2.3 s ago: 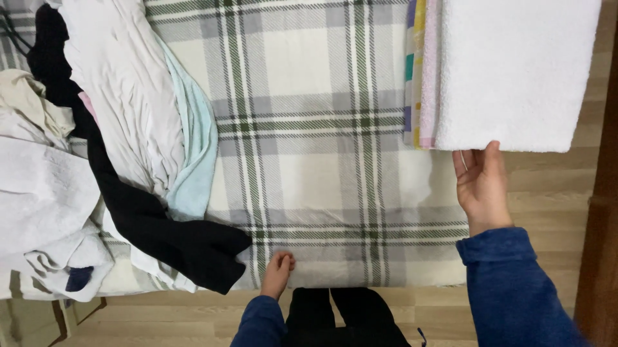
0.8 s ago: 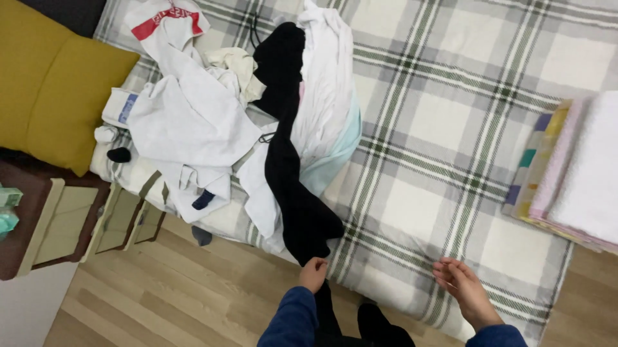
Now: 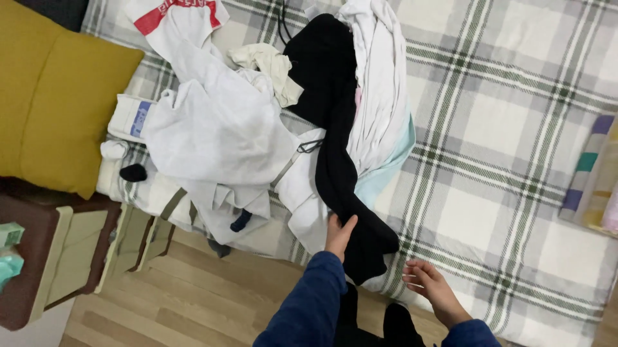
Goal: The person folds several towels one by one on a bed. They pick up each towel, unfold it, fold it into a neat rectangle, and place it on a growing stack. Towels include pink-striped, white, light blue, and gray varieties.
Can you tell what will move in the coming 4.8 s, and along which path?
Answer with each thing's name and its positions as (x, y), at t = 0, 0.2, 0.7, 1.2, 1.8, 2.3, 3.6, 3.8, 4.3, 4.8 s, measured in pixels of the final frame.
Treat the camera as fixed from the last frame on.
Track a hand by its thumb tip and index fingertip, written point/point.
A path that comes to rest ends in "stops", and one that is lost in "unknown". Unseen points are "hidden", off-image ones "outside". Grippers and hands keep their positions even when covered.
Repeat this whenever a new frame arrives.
black pants: (336, 154) (334, 151) (341, 138) (308, 98) (261, 13) stops
white hand towel: (303, 198) (303, 198) (303, 198) (303, 198) (303, 198) (299, 180) (233, 162) (179, 155) (284, 216) (336, 231)
left hand: (355, 215)/(343, 210) (355, 191)/(330, 201) (327, 213)/(333, 204) (288, 87)/(280, 58) (318, 161)/(322, 161) (291, 214)/(288, 212) (168, 151)/(185, 141) (69, 170)/(119, 140) (264, 224)/(262, 199) (382, 303)/(393, 268)
right hand: (416, 267)/(407, 265) (420, 270)/(411, 269) (424, 272)/(415, 271) (417, 241)/(406, 239) (430, 257)/(421, 252) (417, 259)/(408, 258) (418, 243)/(408, 241) (424, 234)/(412, 232) (429, 247)/(415, 244) (385, 274)/(376, 245)

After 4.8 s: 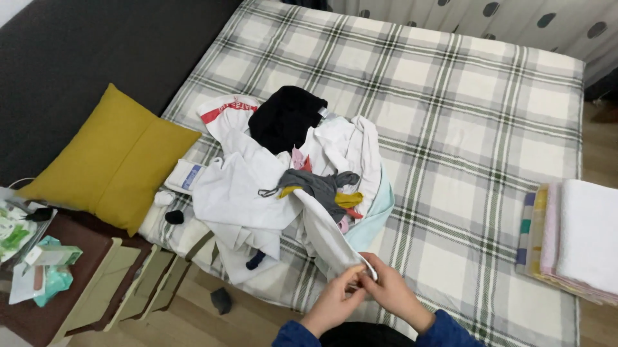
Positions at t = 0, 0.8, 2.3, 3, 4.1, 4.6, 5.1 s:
white hand towel: (330, 236) (345, 249) outside outside outside outside outside
left hand: (360, 287)/(368, 265) (281, 223)/(291, 210) (287, 216)/(290, 213) (263, 230)/(261, 227) (512, 331)/(514, 330) (509, 336)/(507, 330) (498, 327)/(499, 325)
right hand: (363, 274)/(358, 257) (409, 254)/(381, 248) outside outside outside/(527, 346) outside outside

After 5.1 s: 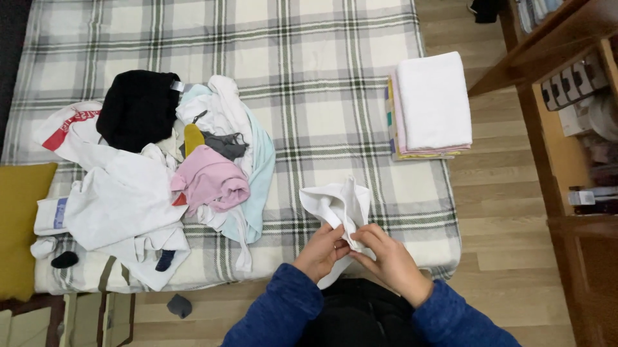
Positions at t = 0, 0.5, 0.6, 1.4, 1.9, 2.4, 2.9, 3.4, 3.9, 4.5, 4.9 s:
white hand towel: (338, 212) (329, 224) (337, 224) (333, 196) (331, 207) (330, 158) (340, 228) (335, 212) (329, 207) (333, 211) (335, 214)
left hand: (343, 224)/(349, 221) (300, 222)/(302, 221) (288, 225)/(287, 224) (245, 223)/(244, 212) (235, 173)/(239, 177) (226, 197)/(233, 186) (276, 278)/(275, 281) (268, 226)/(267, 227) (261, 198)/(263, 198) (279, 234)/(279, 235) (281, 238)/(274, 244)
right hand: (353, 254)/(351, 238) (385, 234)/(371, 231) (406, 226)/(391, 222) (462, 203)/(462, 200) (442, 177)/(441, 176) (442, 179)/(440, 174) (414, 259)/(411, 257) (402, 215)/(402, 214) (386, 182)/(388, 181) (389, 217)/(399, 221) (392, 219)/(402, 220)

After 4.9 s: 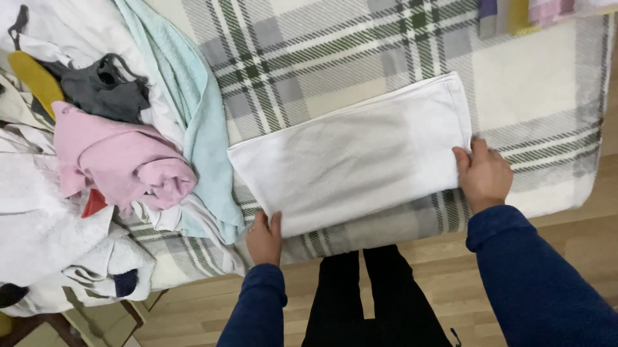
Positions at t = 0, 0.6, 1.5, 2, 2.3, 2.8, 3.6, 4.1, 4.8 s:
white hand towel: (355, 157) (364, 153) outside (358, 139) (356, 141) (357, 141) (474, 126) (561, 133) (538, 129)
left hand: (277, 214)/(270, 222) (348, 132)/(332, 107) (299, 66)/(296, 64) (315, 179)/(312, 184) (310, 176)/(310, 191) (310, 175)/(308, 180) (298, 209)/(303, 207) (302, 209)/(307, 208) (312, 212)/(316, 212)
right hand: (459, 150)/(476, 148) (383, 192)/(379, 197) (535, 69)/(541, 57) (409, 169)/(417, 179) (409, 167)/(415, 172) (402, 152)/(417, 149) (510, 156)/(522, 145) (557, 178)/(565, 175) (564, 172)/(563, 171)

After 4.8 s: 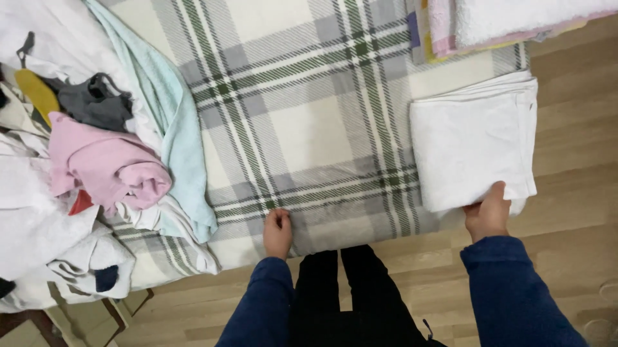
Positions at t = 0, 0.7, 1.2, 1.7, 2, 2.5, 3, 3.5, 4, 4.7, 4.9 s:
white hand towel: (473, 143) (459, 164) stops
light blue towel: (182, 130) (182, 130) (185, 134) outside outside (57, 239) outside (65, 288) (399, 334) (466, 309) (492, 302)
left hand: (284, 216)/(287, 216) (246, 232)/(244, 227) (153, 203)/(166, 207) outside outside outside outside unknown
right hand: (500, 182)/(504, 182) (339, 204)/(334, 212) (318, 225)/(314, 229) (230, 252)/(225, 259) outside outside outside outside unknown

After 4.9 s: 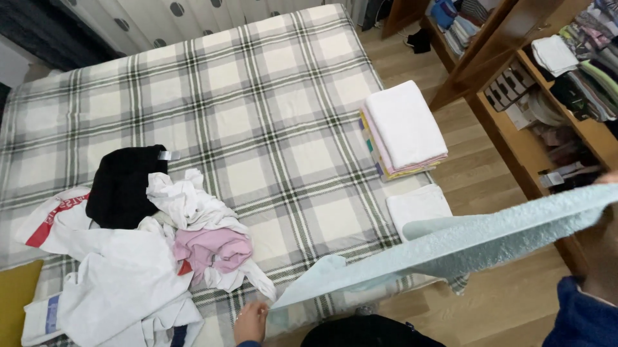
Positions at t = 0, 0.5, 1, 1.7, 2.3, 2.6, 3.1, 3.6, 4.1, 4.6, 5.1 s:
light blue towel: (444, 246) (353, 227) (333, 241) (332, 245) (332, 246) (332, 254) (337, 265) (343, 250) (328, 239) (323, 204) (319, 197)
left hand: (266, 311)/(267, 312) (250, 278)/(250, 279) (318, 252)/(329, 251) (312, 253)/(328, 252) (321, 256)/(330, 253) (313, 267)/(317, 265) (293, 276)/(292, 281) (251, 270)/(252, 261) (231, 259)/(237, 245) (239, 209)/(241, 192) (255, 255)/(254, 247)
right hand: (608, 179)/(587, 182) (463, 151)/(457, 152) (340, 269)/(335, 265) (328, 297)/(328, 276) (335, 290)/(340, 287) (342, 289)/(351, 288) (369, 265)/(373, 263) (414, 227)/(422, 227) (420, 220)/(430, 219) (402, 176)/(408, 174) (401, 209)/(406, 205)

